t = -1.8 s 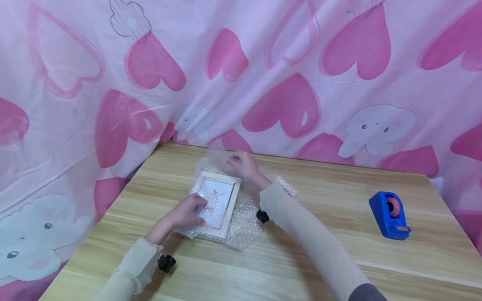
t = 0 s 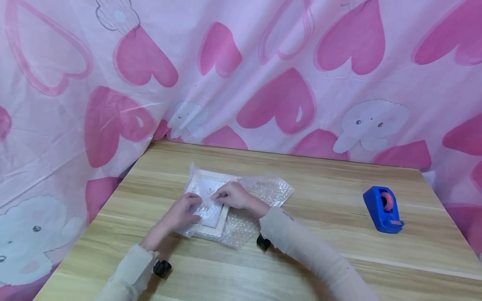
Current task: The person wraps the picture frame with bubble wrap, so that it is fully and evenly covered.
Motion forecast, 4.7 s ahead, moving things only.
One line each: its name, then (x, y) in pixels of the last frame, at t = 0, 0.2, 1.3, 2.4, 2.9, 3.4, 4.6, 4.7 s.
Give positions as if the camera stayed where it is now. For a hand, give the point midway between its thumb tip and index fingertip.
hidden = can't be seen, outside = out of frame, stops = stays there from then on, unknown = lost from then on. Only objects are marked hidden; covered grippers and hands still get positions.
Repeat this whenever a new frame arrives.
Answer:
left hand: (200, 211) (199, 210) (200, 201) (201, 210) stops
right hand: (214, 203) (213, 203) (206, 202) (207, 203) (209, 206) (228, 197) (281, 186) (280, 186)

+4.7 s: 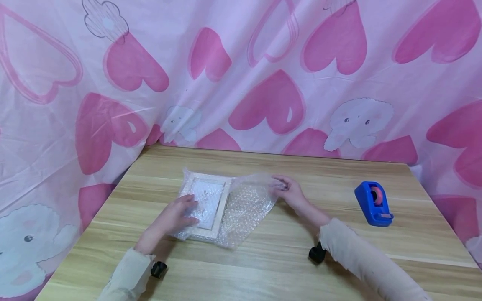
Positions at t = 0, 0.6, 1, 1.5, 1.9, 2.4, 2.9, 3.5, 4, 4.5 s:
bubble wrap sheet: (224, 208) (224, 208) (224, 208) (218, 205) (207, 204) stops
right hand: (274, 185) (273, 194) (267, 195) (251, 180) (223, 177) (208, 190) (204, 202) (203, 205) (206, 201) (211, 190)

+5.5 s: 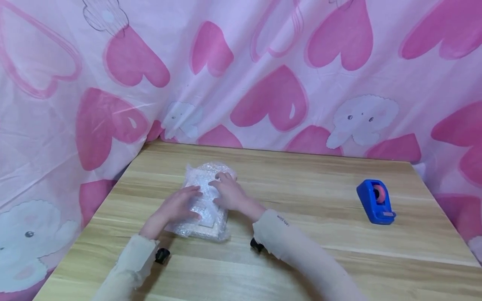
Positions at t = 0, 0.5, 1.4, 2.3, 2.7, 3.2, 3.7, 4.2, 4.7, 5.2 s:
right hand: (211, 194) (216, 230) (210, 214) (204, 212) (204, 211) (204, 211) (209, 204) (271, 198) (365, 204) (397, 214)

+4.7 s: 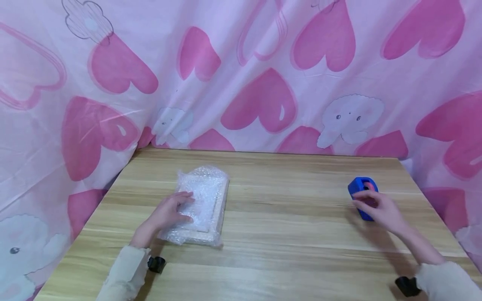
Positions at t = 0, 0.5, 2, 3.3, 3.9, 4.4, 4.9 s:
strip of clear tape: hidden (377, 208) (387, 214) (385, 231) (386, 217) (382, 215) (381, 215)
right hand: (356, 201) (387, 210) (396, 223) (395, 247) (391, 222) (386, 216) (386, 214)

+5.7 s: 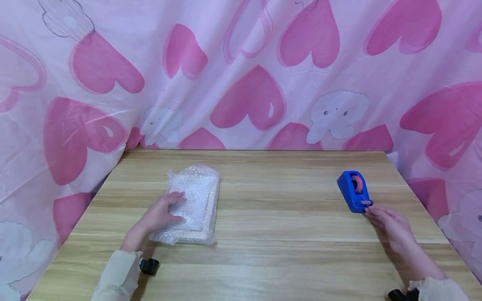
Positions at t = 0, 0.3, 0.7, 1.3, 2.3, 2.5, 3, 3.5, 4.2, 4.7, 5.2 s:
strip of clear tape: (368, 208) (366, 210) (364, 213) (300, 193) (211, 189) (201, 191) (190, 189) (186, 194) (184, 194) (185, 188) (182, 195)
right hand: (373, 209) (370, 210) (367, 212) (300, 190) (211, 189) (202, 190) (190, 189) (186, 193) (185, 192) (187, 185) (183, 194)

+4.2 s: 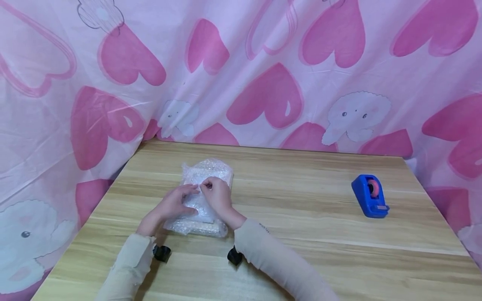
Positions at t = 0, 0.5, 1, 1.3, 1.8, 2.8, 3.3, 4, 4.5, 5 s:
left hand: (198, 203) (198, 203) (197, 203) (197, 201) (196, 198) (189, 196) stops
right hand: (201, 186) (202, 179) (198, 187) (195, 194) (194, 197) (198, 196) (202, 195) (200, 205) stops

